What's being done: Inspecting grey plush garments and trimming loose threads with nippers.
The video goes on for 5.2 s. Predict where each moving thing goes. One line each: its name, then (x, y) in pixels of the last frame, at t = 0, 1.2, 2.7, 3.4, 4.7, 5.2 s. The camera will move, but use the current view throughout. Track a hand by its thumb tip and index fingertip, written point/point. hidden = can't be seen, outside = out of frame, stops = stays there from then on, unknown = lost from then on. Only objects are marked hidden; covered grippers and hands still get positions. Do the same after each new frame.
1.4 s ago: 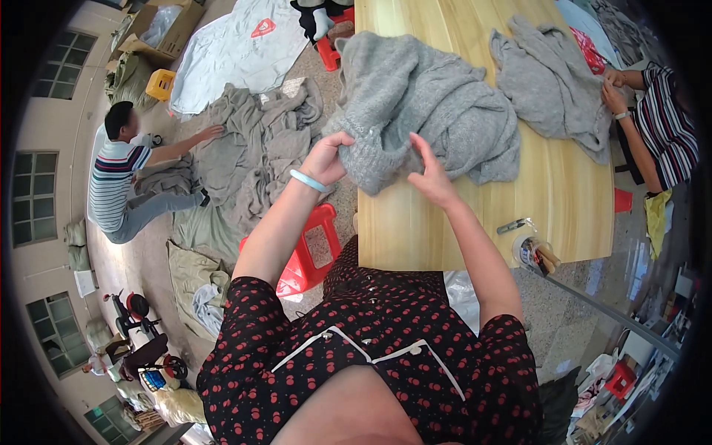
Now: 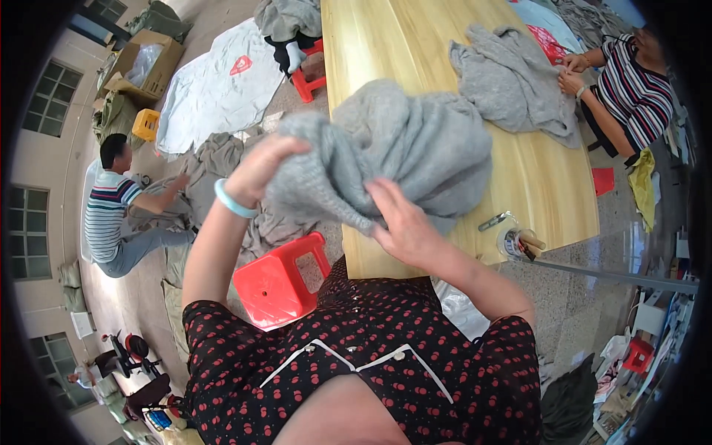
grey fuzzy knit cardigan: (384, 156) (372, 153) (405, 154) (398, 158) (403, 147) (403, 163)
left hand: (304, 149)/(320, 143) (285, 147)/(319, 122) (381, 142)/(380, 146) (372, 191)/(375, 187) (398, 167)/(396, 168) (383, 203)/(380, 204)
right hand: (383, 225)/(375, 188) (478, 104)/(447, 91) (468, 122)/(465, 105) (402, 186)/(398, 172) (407, 165)/(407, 164) (428, 210)/(426, 198)

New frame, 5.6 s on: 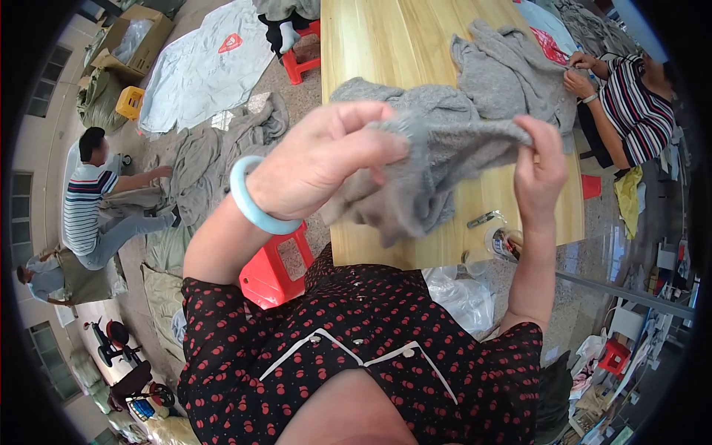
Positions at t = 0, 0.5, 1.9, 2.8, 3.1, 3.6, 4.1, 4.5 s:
grey fuzzy knit cardigan: (423, 156) (478, 186) (407, 150) (401, 144) (401, 142) stops
left hand: (401, 142)/(413, 143) outside (395, 157)/(399, 148) (377, 178)/(384, 168) (371, 175)/(381, 167) (377, 164)/(381, 153) (387, 159)/(394, 152) (389, 163)/(391, 165)

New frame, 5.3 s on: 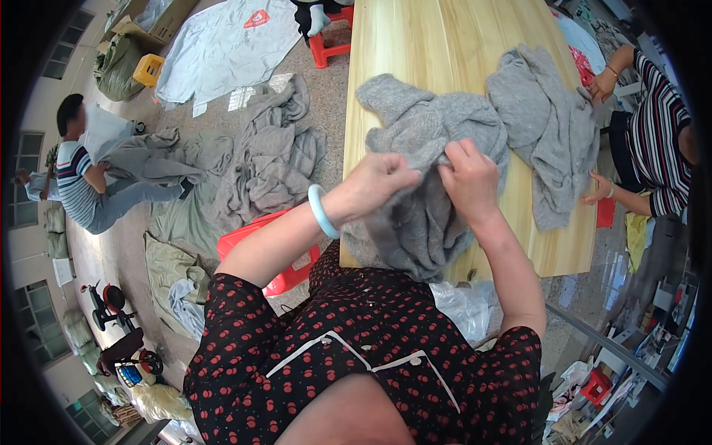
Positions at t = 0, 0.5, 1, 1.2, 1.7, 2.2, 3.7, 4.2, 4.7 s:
left hand: (412, 174)/(409, 176) (395, 187)/(394, 193) (376, 205)/(376, 206) (384, 203)/(388, 204) (413, 185)/(413, 185) (401, 182)/(398, 182) (404, 182)/(404, 178) (413, 169)/(414, 168) (398, 191)/(405, 180)
right hand: (447, 162)/(448, 153) (472, 167)/(469, 154) (478, 186)/(478, 180) (491, 183)/(490, 172) (421, 187)/(421, 178) (414, 184)/(416, 174) (481, 191)/(475, 175) (437, 184)/(431, 170) (421, 184)/(415, 170)

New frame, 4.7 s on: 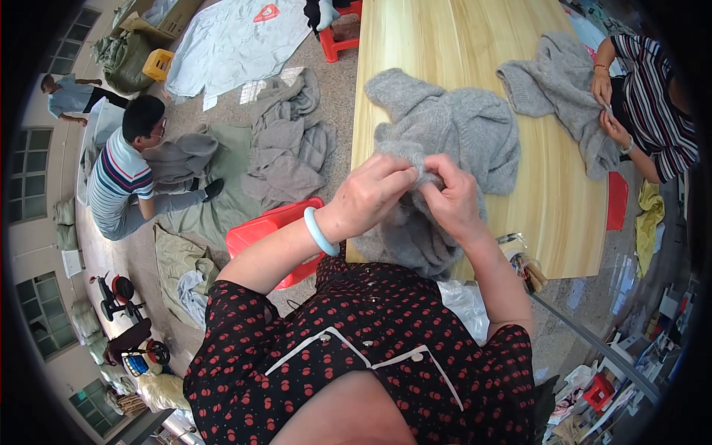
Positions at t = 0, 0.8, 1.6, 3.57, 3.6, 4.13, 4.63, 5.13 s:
grey fuzzy knit cardigan: (434, 154) (433, 149) (432, 146) (431, 139) (431, 139) (428, 160) (424, 153) (426, 152)
left hand: (404, 188)/(410, 177) (400, 178)/(417, 170) (406, 161)/(404, 154) (419, 144)/(414, 148) (419, 145)/(415, 147) (420, 156)/(428, 146) (411, 163)/(421, 149) (408, 167)/(420, 153)
right hand: (428, 181)/(422, 166) (436, 176)/(429, 160) (426, 167)/(426, 152) (431, 146)/(430, 132) (432, 146)/(430, 132) (443, 164)/(440, 151) (441, 170)/(436, 156) (432, 171)/(433, 160)

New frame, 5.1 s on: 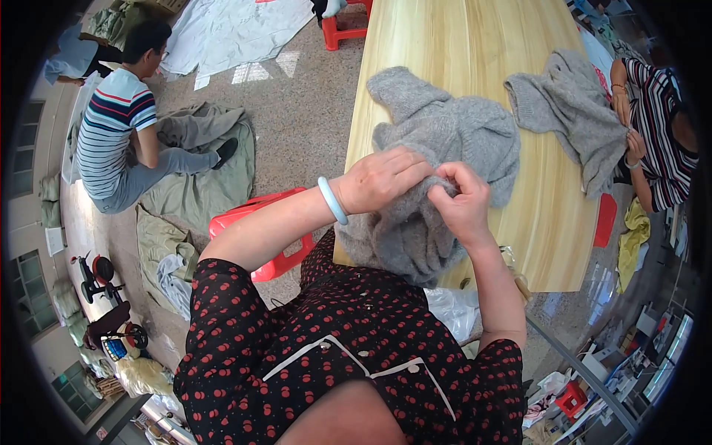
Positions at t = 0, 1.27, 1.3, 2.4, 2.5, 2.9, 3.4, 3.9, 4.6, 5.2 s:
grey fuzzy knit cardigan: (434, 165) (431, 155) (431, 155) (426, 166) (421, 167) (419, 169) (421, 168) (422, 169) (426, 176) (427, 175)
left hand: (412, 178)/(428, 167) (423, 171)/(430, 165) (424, 171)/(430, 164) (413, 189)/(402, 173) (414, 184)/(401, 167) (409, 174)/(401, 159) (413, 176)/(405, 158) (410, 175)/(407, 165) (384, 186)/(385, 189) (376, 199)/(377, 200)
right hand: (437, 184)/(440, 173) (444, 185)/(444, 174) (444, 184)/(445, 172) (435, 174)/(433, 151) (430, 176)/(428, 154) (426, 178)/(423, 159) (431, 176)/(431, 159) (434, 174)/(435, 158) (445, 194)/(447, 181) (478, 191)/(481, 181)

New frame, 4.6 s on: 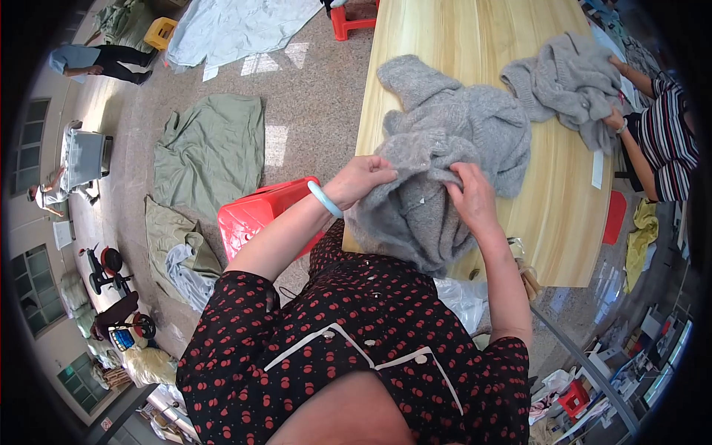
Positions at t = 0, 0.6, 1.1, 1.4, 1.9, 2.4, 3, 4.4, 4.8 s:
left hand: (394, 172)/(395, 175) (386, 184)/(387, 185) (393, 179)/(393, 170) (399, 187)/(398, 181) (416, 186)/(413, 187) (412, 182)/(414, 178) (389, 194)/(401, 185) (404, 198)/(409, 190) (399, 195)/(411, 183)
right hand: (455, 180)/(457, 168) (489, 178)/(491, 168) (454, 191)/(450, 176) (435, 198)/(434, 182) (430, 182)/(430, 177) (423, 182)/(425, 179) (476, 193)/(478, 182) (431, 197)/(428, 191) (427, 186)/(424, 175)

